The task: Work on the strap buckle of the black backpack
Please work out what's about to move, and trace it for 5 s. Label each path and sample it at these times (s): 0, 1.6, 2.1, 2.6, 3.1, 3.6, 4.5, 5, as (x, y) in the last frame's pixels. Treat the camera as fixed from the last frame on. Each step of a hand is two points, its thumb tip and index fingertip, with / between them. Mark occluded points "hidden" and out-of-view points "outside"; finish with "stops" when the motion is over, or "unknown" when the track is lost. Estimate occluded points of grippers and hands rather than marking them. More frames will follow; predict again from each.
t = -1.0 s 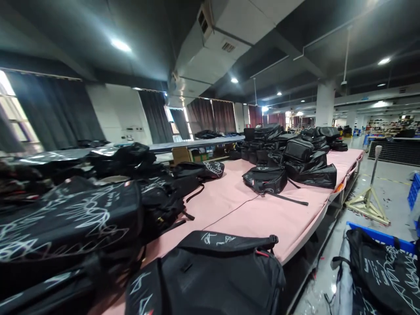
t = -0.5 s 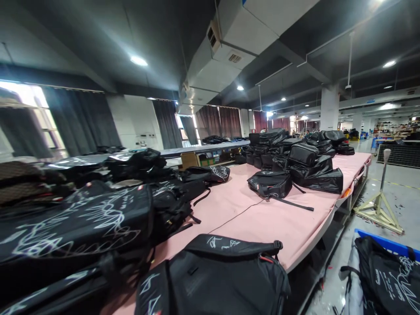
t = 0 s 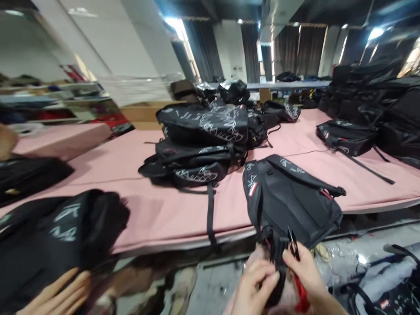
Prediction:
black backpack with white scribble print: (289, 203) (252, 221) (282, 207) (240, 215) (247, 216) (254, 211) stops
small thread snips with red ribbon: (293, 245) hidden (350, 200) (298, 232) (296, 250) (299, 240) (290, 242) (299, 262)
left hand: (277, 275)/(277, 279) (288, 285)/(288, 268) (275, 259)/(286, 237) (222, 255)/(228, 239) (272, 244)/(272, 237) (270, 240)/(274, 244) (273, 239)/(275, 247) (260, 226)/(266, 238)

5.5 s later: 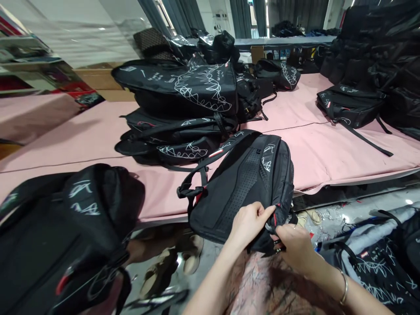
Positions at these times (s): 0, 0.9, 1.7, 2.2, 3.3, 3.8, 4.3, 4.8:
small thread snips with red ribbon: (278, 238) (281, 218) (280, 220) (289, 218) (277, 230) (280, 230) (281, 224) (277, 222)
left hand: (272, 207)/(262, 221) (261, 207)/(260, 216) (264, 208)/(266, 213) (264, 208)/(264, 214) (256, 209)/(256, 209) (262, 227)/(265, 226) (263, 220)/(263, 226) (264, 218)/(264, 225)
right hand: (281, 238)/(279, 243) (285, 223)/(280, 217) (283, 223)/(280, 220) (284, 224)/(281, 215) (268, 233)/(271, 234) (269, 233)/(273, 234) (282, 229)/(278, 225) (280, 223)/(281, 227)

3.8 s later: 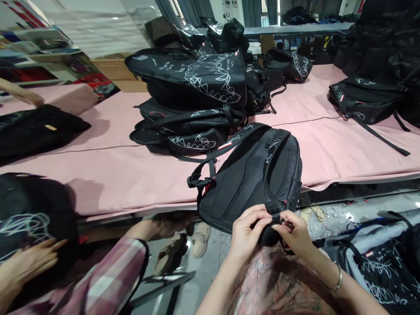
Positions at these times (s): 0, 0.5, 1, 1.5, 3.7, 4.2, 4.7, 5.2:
black backpack with white scribble print: (253, 182) (254, 182) (253, 183) (251, 186) hidden (248, 197) (248, 199) (245, 191)
small thread snips with red ribbon: (286, 224) (288, 218) (284, 215) (289, 216) hidden hidden (282, 224) (289, 217)
left hand: (269, 219)/(272, 219) (270, 212)/(270, 219) (271, 211)/(271, 218) (270, 207)/(271, 211) unknown
right hand: (275, 225)/(280, 227) (289, 223)/(285, 219) (287, 217)/(287, 220) (283, 225)/(282, 216) unknown

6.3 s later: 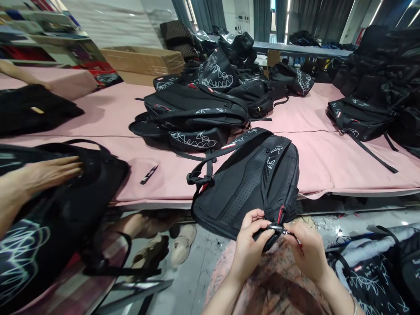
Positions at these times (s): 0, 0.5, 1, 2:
left hand: (271, 229)/(272, 230) (272, 231)/(274, 228) (272, 233)/(278, 231) (264, 236)/(278, 226)
right hand: (288, 237)/(282, 233) (292, 233)/(287, 228) (289, 232)/(284, 232) (295, 230)/(286, 224)

